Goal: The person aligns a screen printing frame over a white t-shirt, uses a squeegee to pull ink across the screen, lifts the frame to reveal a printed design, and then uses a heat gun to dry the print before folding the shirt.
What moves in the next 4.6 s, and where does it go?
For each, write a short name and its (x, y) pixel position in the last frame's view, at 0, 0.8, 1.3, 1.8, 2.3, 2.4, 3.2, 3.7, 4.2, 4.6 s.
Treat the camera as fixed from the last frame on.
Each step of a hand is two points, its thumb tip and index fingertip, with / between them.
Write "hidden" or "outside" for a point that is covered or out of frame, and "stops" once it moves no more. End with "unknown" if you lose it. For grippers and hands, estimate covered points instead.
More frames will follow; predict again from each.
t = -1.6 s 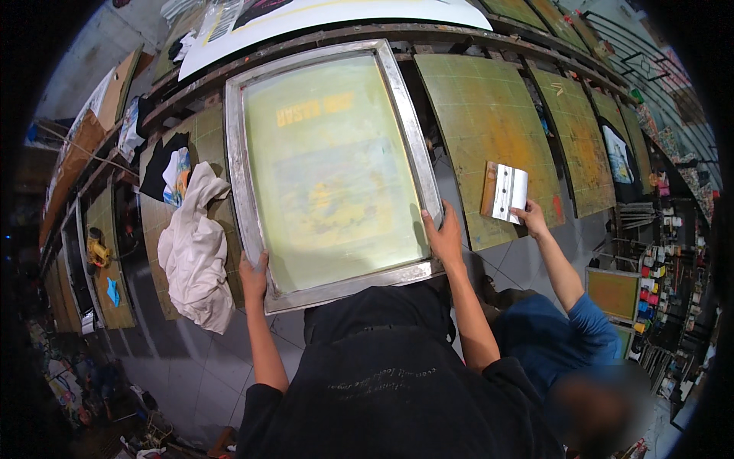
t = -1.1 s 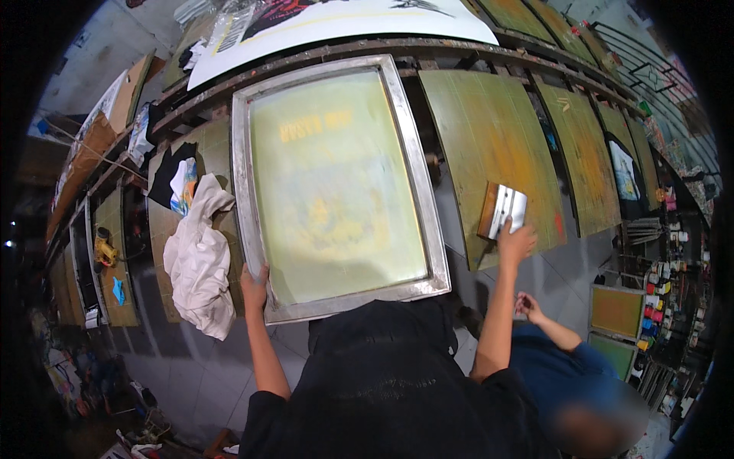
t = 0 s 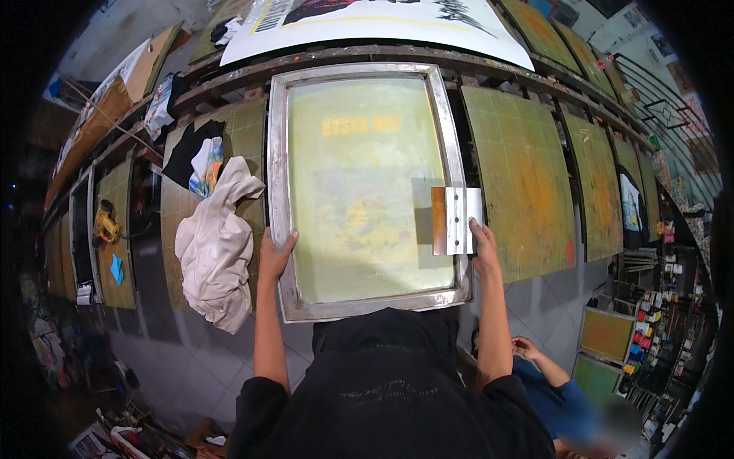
metal screen printing frame: (367, 187) (375, 167) (486, 163) (554, 221) (564, 212) (559, 204) (529, 193) (519, 186) (522, 183) (525, 178)
metal-handled squeegee: (456, 220) (473, 214) (550, 234) (580, 302) (591, 277) (593, 262) (575, 223) (563, 221) (566, 220) (577, 219)
left hand: (295, 234)/(276, 226) (287, 234)/(270, 224) (398, 210)/(383, 191) (497, 225)/(485, 199) (510, 222)/(488, 200) (506, 222)/(485, 203) (484, 235)/(466, 224) (468, 223)/(447, 209) (489, 231)/(466, 208) (403, 251)/(387, 231)
right hand: (471, 221)/(463, 222) (490, 217)/(481, 216) (563, 243)/(555, 236) (588, 315)/(584, 309) (601, 286)/(595, 284) (602, 271)/(596, 269) (582, 224)/(574, 224) (572, 222)/(566, 221) (574, 217)/(577, 214) (550, 214)/(563, 200)

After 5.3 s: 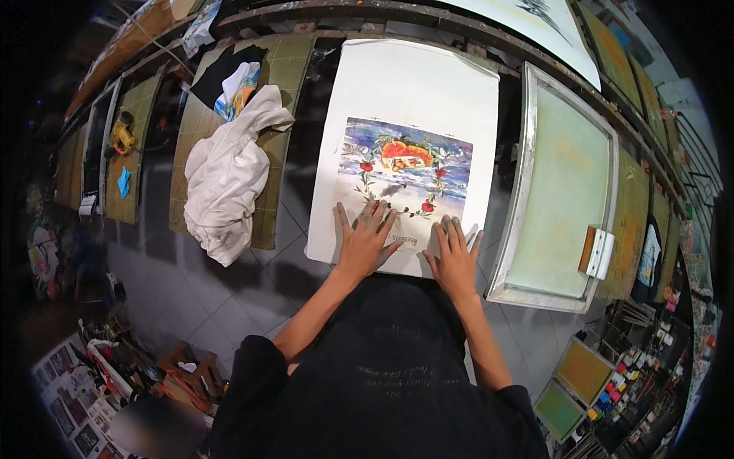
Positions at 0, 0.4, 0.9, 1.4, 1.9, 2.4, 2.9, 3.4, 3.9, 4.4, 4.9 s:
left hand: (401, 241)/(394, 210) (391, 236)/(388, 209) (388, 216)/(383, 189) (389, 184)/(385, 158) (384, 158)/(385, 138) (376, 154)/(373, 128) (381, 169)/(380, 141) (380, 205)/(382, 181) (382, 223)/(381, 200) (380, 236)/(380, 217) (359, 246)/(360, 228)
right hand: (428, 251)/(438, 224) (419, 240)/(431, 214) (421, 226)/(432, 199) (418, 201)/(429, 171) (420, 179)/(431, 151) (403, 168)/(421, 139) (424, 175)/(438, 148) (415, 204)/(424, 178) (417, 229)/(422, 204) (407, 241)/(413, 220) (412, 252)/(423, 232)

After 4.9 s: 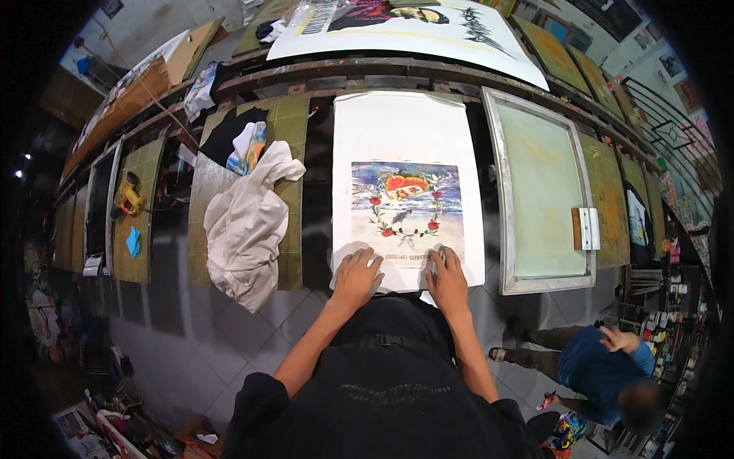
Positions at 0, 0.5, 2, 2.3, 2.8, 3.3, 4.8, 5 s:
left hand: (380, 276)/(379, 260) (382, 273)/(380, 258) (377, 259)/(373, 249) (382, 247)/(378, 236) (382, 242)/(378, 227) (423, 227)/(419, 216) (498, 226)/(486, 220) (491, 224)/(478, 216)
right hand: (428, 272)/(434, 251) (429, 275)/(432, 251) (412, 248)/(422, 228) (402, 226)/(412, 204) (409, 239)/(416, 213) (527, 248)/(535, 234) (583, 228)/(581, 232) (583, 227)/(581, 229)

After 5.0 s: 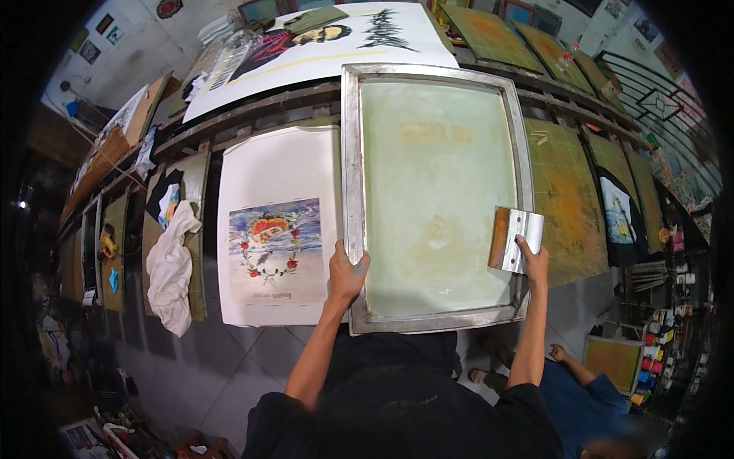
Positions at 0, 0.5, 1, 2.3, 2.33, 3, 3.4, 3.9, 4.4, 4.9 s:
metal screen printing frame: (437, 195) (372, 207) (292, 244) (294, 236) (293, 236) (293, 230) (286, 230) (278, 230) stops
metal-handled squeegee: (515, 240) (457, 250) (358, 277) (346, 267) (345, 266) (342, 261) (262, 213) (233, 202) (222, 226) (234, 299)
left hand: (365, 254)/(352, 247) (295, 270)/(284, 260) (233, 295)/(227, 291) (233, 290)/(222, 281) (232, 289)/(219, 280) (231, 278)/(224, 272) (233, 275)/(213, 261) (224, 232)/(214, 212) (219, 241)/(208, 216) (234, 305)/(231, 292)
right hand: (518, 238)/(522, 239) (465, 248)/(475, 247) (367, 273)/(385, 269) (358, 265)/(377, 264) (357, 264)/(377, 263) (354, 257)/(373, 254) (280, 217)/(287, 198) (248, 201)/(245, 187) (241, 230)/(235, 215) (254, 304)/(247, 290)

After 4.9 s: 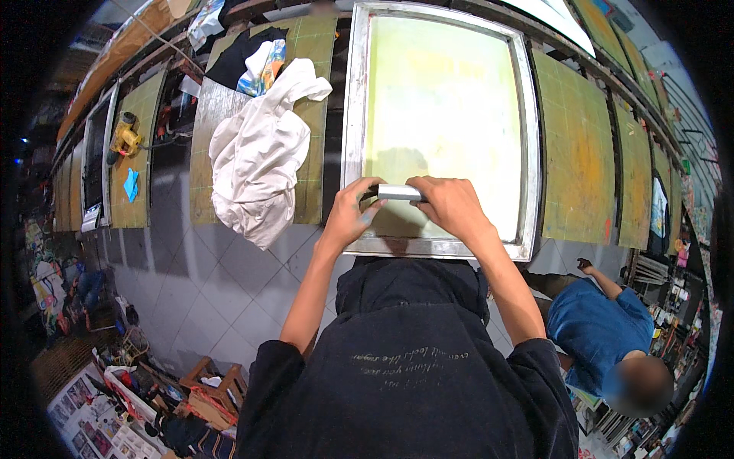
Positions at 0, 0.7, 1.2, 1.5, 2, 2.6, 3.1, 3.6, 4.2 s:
metal-handled squeegee: (404, 194) (401, 77) (401, 97) (400, 160) (409, 196) (448, 85) (452, 146) (444, 194) (445, 77)
left hand: (383, 203)/(381, 184) (391, 87)/(399, 64) (389, 106)/(398, 88) (388, 167)/(400, 148) (397, 203)/(406, 181) (439, 92)/(450, 74) (440, 153)/(452, 131) (433, 202)/(446, 182) (431, 83)/(442, 67)
right hand: (422, 204)/(414, 185) (418, 87)/(409, 73) (417, 109)/(410, 94) (414, 167)/(412, 154) (425, 205)/(417, 183) (462, 96)/(456, 82) (464, 158)/(458, 137) (455, 206)/(452, 185) (458, 89)/(450, 72)

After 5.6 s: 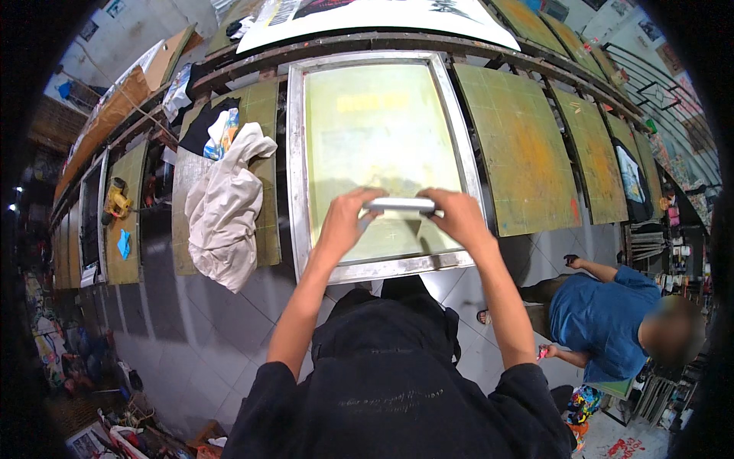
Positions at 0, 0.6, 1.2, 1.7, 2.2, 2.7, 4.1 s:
metal-handled squeegee: (399, 205) (412, 119) (419, 148) (429, 223) (421, 167) (409, 119) (407, 259)
left hand: (379, 212)/(385, 193) (398, 127)/(401, 112) (403, 157)/(406, 140) (410, 231)/(416, 213) (401, 176)/(407, 157) (393, 127)/(397, 112) (389, 272)/(388, 249)
right hand: (430, 215)/(420, 197) (437, 124)/(429, 113) (447, 157)/(440, 143) (457, 233)/(448, 217) (447, 175)/(442, 161) (433, 127)/(426, 115) (438, 258)/(429, 242)

